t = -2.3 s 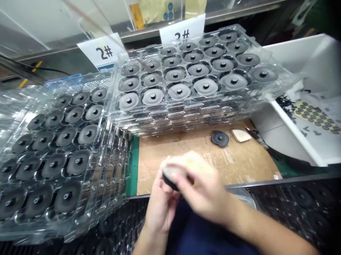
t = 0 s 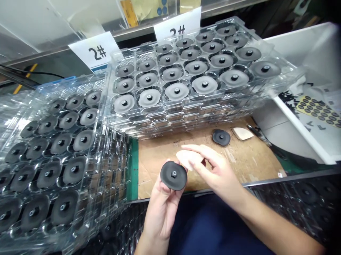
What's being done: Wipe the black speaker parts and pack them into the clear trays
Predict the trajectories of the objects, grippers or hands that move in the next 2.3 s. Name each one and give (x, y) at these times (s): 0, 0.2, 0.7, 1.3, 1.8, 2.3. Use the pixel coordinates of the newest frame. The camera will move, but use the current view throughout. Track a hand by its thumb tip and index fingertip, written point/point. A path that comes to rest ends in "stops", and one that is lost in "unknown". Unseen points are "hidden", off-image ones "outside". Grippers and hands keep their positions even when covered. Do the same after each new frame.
black speaker part: (174, 175) (174, 176) (180, 189) (182, 197) (183, 196) (182, 202)
white triangular sponge: (188, 159) (175, 192) (171, 165) (181, 169) (202, 163) hidden
left hand: (168, 181)/(166, 161) (174, 179)/(171, 161) (186, 183)/(178, 161) (184, 195)/(182, 173) (184, 198)/(184, 173) (185, 195)/(186, 174)
right hand: (188, 166)/(179, 158) (178, 188)/(163, 183) (183, 179)/(169, 171) (194, 169)/(178, 170) (202, 169)/(191, 162) (199, 209)/(179, 209)

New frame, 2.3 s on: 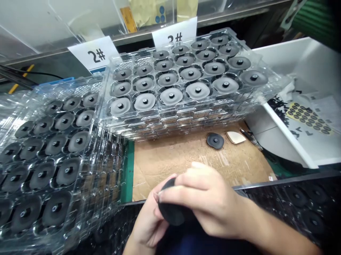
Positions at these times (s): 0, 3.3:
black speaker part: (173, 203) (164, 184)
left hand: (176, 196)/(179, 175) (162, 193)/(153, 166)
right hand: (188, 209)/(168, 210) (176, 170)/(163, 171)

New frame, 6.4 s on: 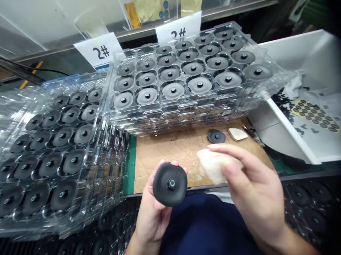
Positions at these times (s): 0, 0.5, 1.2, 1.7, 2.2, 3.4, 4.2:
black speaker part: (170, 184) (164, 183) (182, 254) outside (175, 205) (161, 158) (171, 168)
white triangular sponge: (216, 165) (201, 172) (189, 177) (216, 204) (214, 200) (190, 161) (177, 180)
left hand: (171, 193)/(163, 164) (167, 192)/(164, 170) (166, 241)/(189, 215) outside (151, 205)/(178, 185) (151, 159)/(162, 150) (170, 173)/(170, 158)
right hand: (211, 169)/(203, 153) (170, 206)/(154, 198) (191, 178)/(182, 177) (217, 200)/(208, 189) (214, 194)/(206, 189) (191, 159)/(187, 157) (175, 173)/(163, 172)

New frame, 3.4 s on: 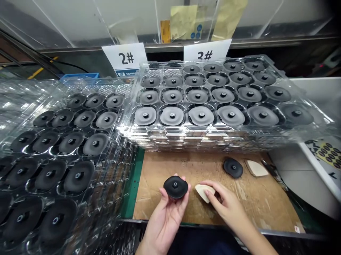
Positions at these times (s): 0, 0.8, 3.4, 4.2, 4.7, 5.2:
black speaker part: (176, 186) (192, 208) (205, 248) (193, 218) (211, 235) (212, 242)
white triangular sponge: (204, 192) (202, 234) (186, 229) (201, 253) (225, 226) (194, 217)
left hand: (164, 186)/(177, 176) (194, 219)/(188, 191) (204, 245)/(206, 208) (189, 236)/(185, 197) (209, 252)/(200, 200) (202, 249)/(213, 218)
right hand: (206, 191)/(200, 185) (203, 224)/(187, 219) (220, 236)/(200, 237) outside/(192, 246) (240, 241)/(220, 228) (222, 240)/(202, 243)

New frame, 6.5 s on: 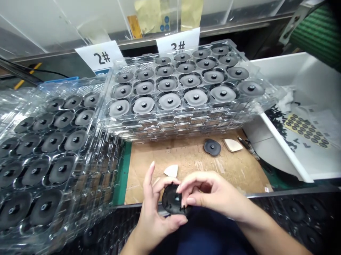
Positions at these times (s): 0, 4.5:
black speaker part: (175, 200) (193, 212)
left hand: (184, 216)/(154, 166) (182, 222)/(182, 178)
right hand: (185, 205)/(177, 194) (187, 236)/(180, 191)

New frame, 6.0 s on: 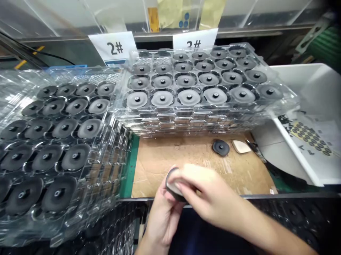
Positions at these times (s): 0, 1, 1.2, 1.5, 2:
black speaker part: (175, 186) (205, 218) (202, 222) (198, 214) (195, 205)
white triangular sponge: (175, 186) (198, 196) (187, 190) (192, 176) (200, 170)
left hand: (174, 187)/(175, 169) (212, 202)/(223, 216) (208, 210)/(214, 204) (191, 213)/(202, 189) (183, 206)/(194, 182)
right hand: (177, 189)/(166, 190) (210, 211)/(196, 206) (212, 196)/(194, 198) (200, 175)/(192, 168) (204, 176)/(198, 167)

